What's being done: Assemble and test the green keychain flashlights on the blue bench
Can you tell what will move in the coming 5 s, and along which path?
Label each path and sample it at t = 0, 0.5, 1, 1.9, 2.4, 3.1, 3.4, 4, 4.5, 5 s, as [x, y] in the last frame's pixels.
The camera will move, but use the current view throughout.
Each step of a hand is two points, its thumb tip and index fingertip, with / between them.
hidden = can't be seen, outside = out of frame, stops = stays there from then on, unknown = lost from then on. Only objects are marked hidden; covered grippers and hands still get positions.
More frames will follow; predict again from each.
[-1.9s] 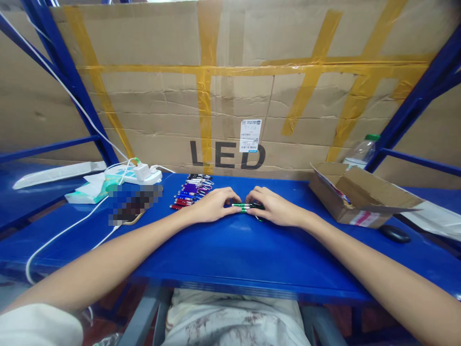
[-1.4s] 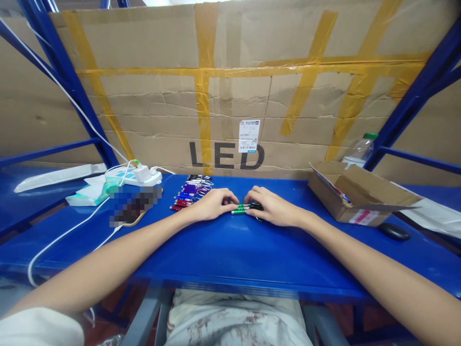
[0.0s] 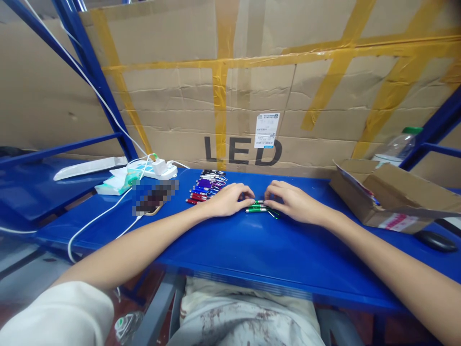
green keychain flashlight: [258, 203] [255, 202] [262, 202] [259, 201] [255, 201] [271, 191] [269, 195] [270, 189] [273, 192] [272, 198]
green keychain flashlight: [254, 210] [259, 207] [263, 207] [260, 212] [259, 209] [258, 203] [258, 203] [258, 203] [263, 202] [263, 203]
left hand: [255, 202]/[255, 199] [255, 209]/[255, 201] [256, 210]/[255, 207] [259, 216]/[255, 210] [259, 206]/[257, 202] [246, 172]/[251, 183] [246, 173]/[251, 183] [253, 182]/[247, 187] [258, 203]/[259, 197] [259, 203]/[260, 199]
right hand: [264, 202]/[268, 203] [266, 206]/[274, 209] [270, 209]/[277, 210] [263, 215]/[268, 215] [261, 202]/[264, 204] [269, 195]/[271, 194] [269, 193]/[269, 193] [269, 191]/[269, 194] [272, 193]/[275, 198] [271, 199]/[274, 204]

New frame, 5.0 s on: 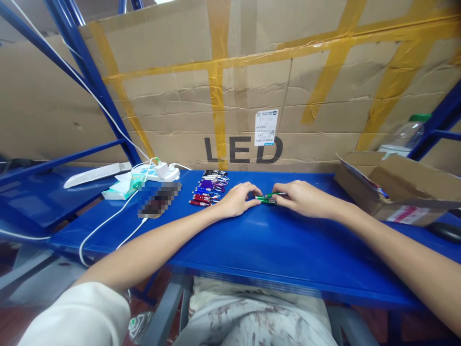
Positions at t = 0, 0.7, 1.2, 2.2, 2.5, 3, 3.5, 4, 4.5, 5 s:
left hand: [261, 201]/[262, 197] [243, 165]/[253, 180] [230, 161]/[253, 176] stops
right hand: [273, 197]/[277, 202] [273, 194]/[274, 198] [271, 193]/[276, 199] [273, 193]/[275, 198] [272, 194]/[275, 199] [272, 194]/[274, 199] [273, 194]/[274, 199] [273, 190]/[272, 193] stops

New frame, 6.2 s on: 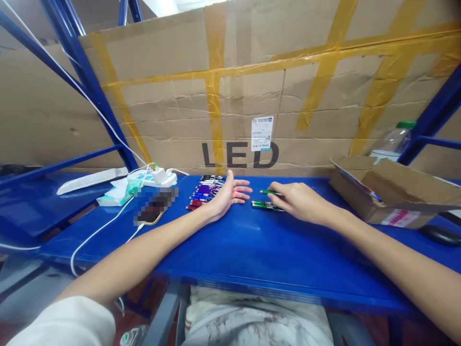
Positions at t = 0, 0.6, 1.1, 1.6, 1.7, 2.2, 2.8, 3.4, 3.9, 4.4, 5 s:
green keychain flashlight: [269, 191] [268, 191] [266, 194] [266, 194] [266, 194] [267, 195] [269, 215] [237, 213] stops
silver button battery: hidden hidden hidden hidden hidden hidden hidden [287, 229] [287, 229] [287, 229] [278, 248]
right hand: [269, 195]/[271, 198] [270, 194]/[268, 196] [269, 198]/[267, 201] [268, 199]/[268, 203] [268, 200]/[267, 202] [268, 200]/[268, 203] [270, 216]/[270, 219] [266, 206]/[263, 207] [275, 193]/[272, 198] [275, 193]/[273, 199] [279, 260]/[278, 245]

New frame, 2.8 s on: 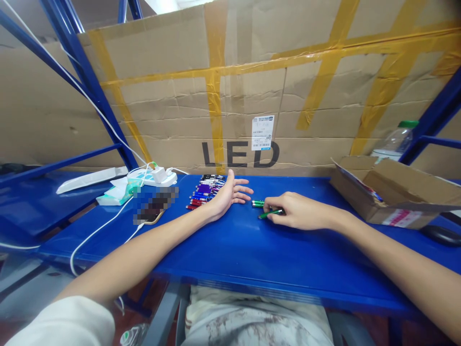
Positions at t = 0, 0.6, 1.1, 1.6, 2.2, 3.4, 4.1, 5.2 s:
green keychain flashlight: [269, 214] [237, 213] [237, 213] [237, 213] [237, 213] [237, 213] hidden [257, 205]
silver button battery: hidden [287, 229] [287, 229] [287, 229] [278, 248] [275, 230] [275, 230] [269, 204]
left hand: [232, 167]/[251, 183] [232, 168]/[251, 183] [232, 167]/[250, 183] [233, 167]/[250, 182] [233, 167]/[250, 183] [237, 167]/[247, 181] [252, 210]/[240, 211] [262, 211]/[260, 209]
right hand: [270, 216]/[270, 219] [266, 206]/[263, 207] [275, 192]/[272, 198] [275, 192]/[273, 199] [279, 260]/[278, 245] [279, 190]/[287, 197] [276, 223]/[285, 220] [273, 208]/[272, 207]

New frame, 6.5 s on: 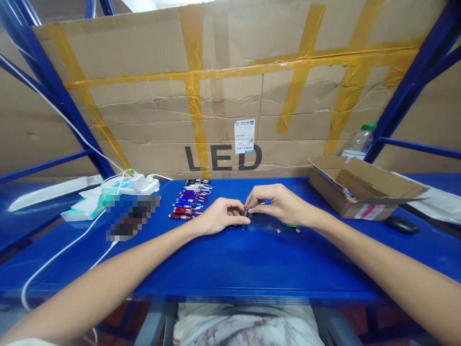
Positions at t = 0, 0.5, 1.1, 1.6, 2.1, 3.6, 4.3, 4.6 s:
silver button battery: [297, 230] [297, 230] [297, 230] [297, 230] [297, 230] [297, 230] [277, 227] [269, 226]
right hand: [247, 211]/[250, 214] [248, 213]/[250, 217] [277, 235]/[276, 230] [268, 230]/[265, 230] [268, 226]/[264, 228] [279, 226]/[284, 220] [283, 234]/[284, 229] [273, 231]/[270, 226]

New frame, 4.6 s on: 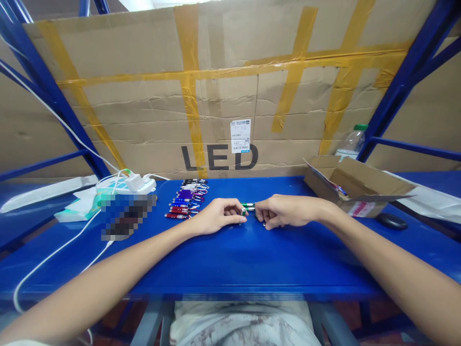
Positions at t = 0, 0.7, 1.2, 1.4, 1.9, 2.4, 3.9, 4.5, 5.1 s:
green keychain flashlight: [243, 212] [243, 213] [243, 213] [244, 212] [244, 211] [244, 209] [245, 207] [242, 203] [241, 200]
silver button battery: [264, 224] [245, 210] hidden hidden hidden hidden hidden hidden hidden
flashlight end cap with green carabiner: [262, 217] [262, 217] [262, 217] [262, 217] [261, 216] [253, 198] [254, 199] [250, 200] [249, 197]
left hand: [249, 221]/[244, 216] [250, 221]/[243, 218] [249, 222]/[245, 218] [249, 220]/[246, 217] [248, 217]/[248, 216] [248, 217]/[247, 217] [247, 212]/[248, 212] [248, 205]/[247, 207] [245, 199]/[241, 211]
right hand: [268, 228]/[265, 224] [245, 207]/[249, 211] [244, 200]/[250, 204] [258, 210]/[261, 212] [269, 220]/[269, 217] [253, 194]/[251, 197] [248, 206]/[252, 202] [245, 201]/[251, 199] [249, 196]/[251, 199]

